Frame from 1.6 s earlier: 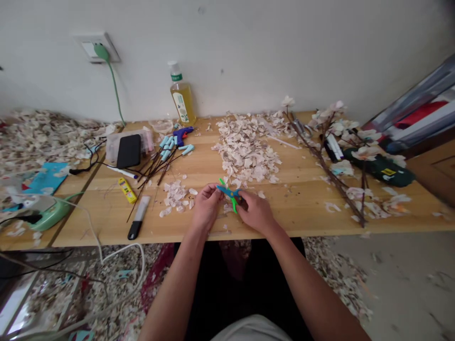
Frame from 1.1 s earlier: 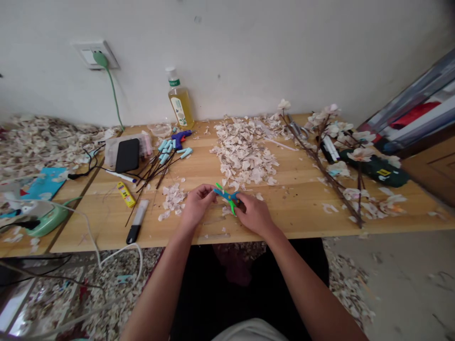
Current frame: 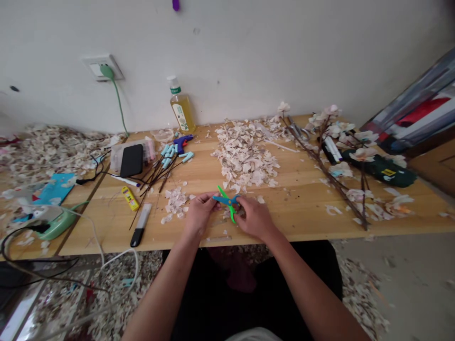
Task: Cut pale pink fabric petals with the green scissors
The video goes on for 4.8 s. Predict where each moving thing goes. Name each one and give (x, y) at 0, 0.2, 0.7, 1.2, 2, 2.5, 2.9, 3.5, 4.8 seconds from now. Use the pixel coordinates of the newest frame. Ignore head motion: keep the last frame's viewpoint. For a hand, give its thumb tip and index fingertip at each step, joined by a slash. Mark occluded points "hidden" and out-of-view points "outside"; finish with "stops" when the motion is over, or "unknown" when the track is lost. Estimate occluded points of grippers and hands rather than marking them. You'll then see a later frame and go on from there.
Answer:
green and blue scissors: (229, 203) (229, 201) (235, 197) (251, 189) (293, 225) (300, 210) (240, 211) (301, 268) (286, 248)
bunch of pale petal scraps: (225, 212) (225, 212) (225, 212) (225, 212) (234, 211) hidden hidden hidden hidden
left hand: (220, 195)/(220, 195) (220, 198)/(222, 199) (221, 198)/(221, 201) (215, 201)/(223, 201) (226, 236)/(228, 213) (258, 248)/(263, 227) (233, 247)/(245, 238) (239, 211)/(238, 196) (257, 229)/(256, 204)
right hand: (235, 214)/(234, 206) (235, 213)/(235, 208) (240, 205)/(237, 202) (245, 198)/(244, 194) (275, 230)/(274, 217) (283, 216)/(283, 204) (249, 220)/(239, 204) (290, 265)/(291, 250) (282, 249)/(283, 243)

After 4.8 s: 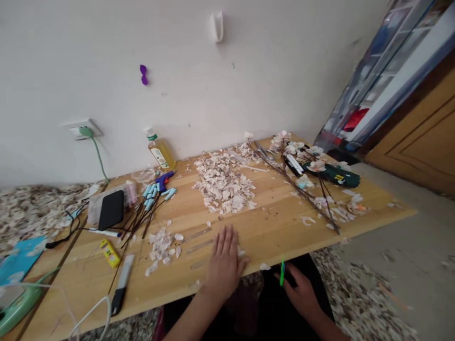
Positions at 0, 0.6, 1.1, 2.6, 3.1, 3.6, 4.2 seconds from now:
green and blue scissors: (282, 274) (282, 272) (284, 270) (278, 324) (301, 319) (249, 209) (270, 212)
left hand: (246, 259)/(240, 233) (239, 210)/(240, 199) (232, 224)/(234, 215) (266, 315)/(272, 297) (235, 269)/(233, 243) (259, 327)/(268, 318) (254, 232)/(253, 216)
right hand: (278, 276)/(279, 267) (279, 274)/(279, 267) (278, 271)/(278, 264) outside/(273, 322) (290, 333)/(277, 293) (254, 219)/(249, 206) (262, 221)/(259, 210)

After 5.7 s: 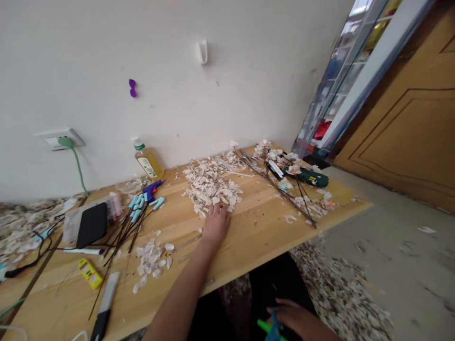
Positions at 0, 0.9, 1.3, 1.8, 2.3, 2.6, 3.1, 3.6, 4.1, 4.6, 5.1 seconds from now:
green and blue scissors: (274, 330) (283, 292) (273, 277) (260, 291) (232, 218) (232, 217) (229, 220) (218, 223) (214, 231) (215, 230) (218, 229)
pale pink fabric petal: hidden hidden hidden (221, 210) (205, 220) (207, 226) (205, 222) (201, 221) stops
left hand: (228, 214)/(229, 206) (225, 233)/(226, 230) (231, 209)/(231, 206) (217, 217)/(219, 215) (200, 221)/(207, 225) (208, 222)/(208, 228) (206, 222)/(203, 219) (196, 220)/(194, 223) (199, 222)/(195, 219) (204, 224)/(201, 225) (202, 222)/(201, 221)
right hand: outside/(269, 318) (280, 296)/(272, 278) (273, 283)/(270, 276) (256, 293)/(248, 278) (228, 228)/(229, 222) (228, 225)/(229, 221) (228, 229)/(229, 226) (224, 232)/(224, 225) (222, 242)/(222, 233) (223, 242)/(223, 235) (225, 238)/(225, 236)

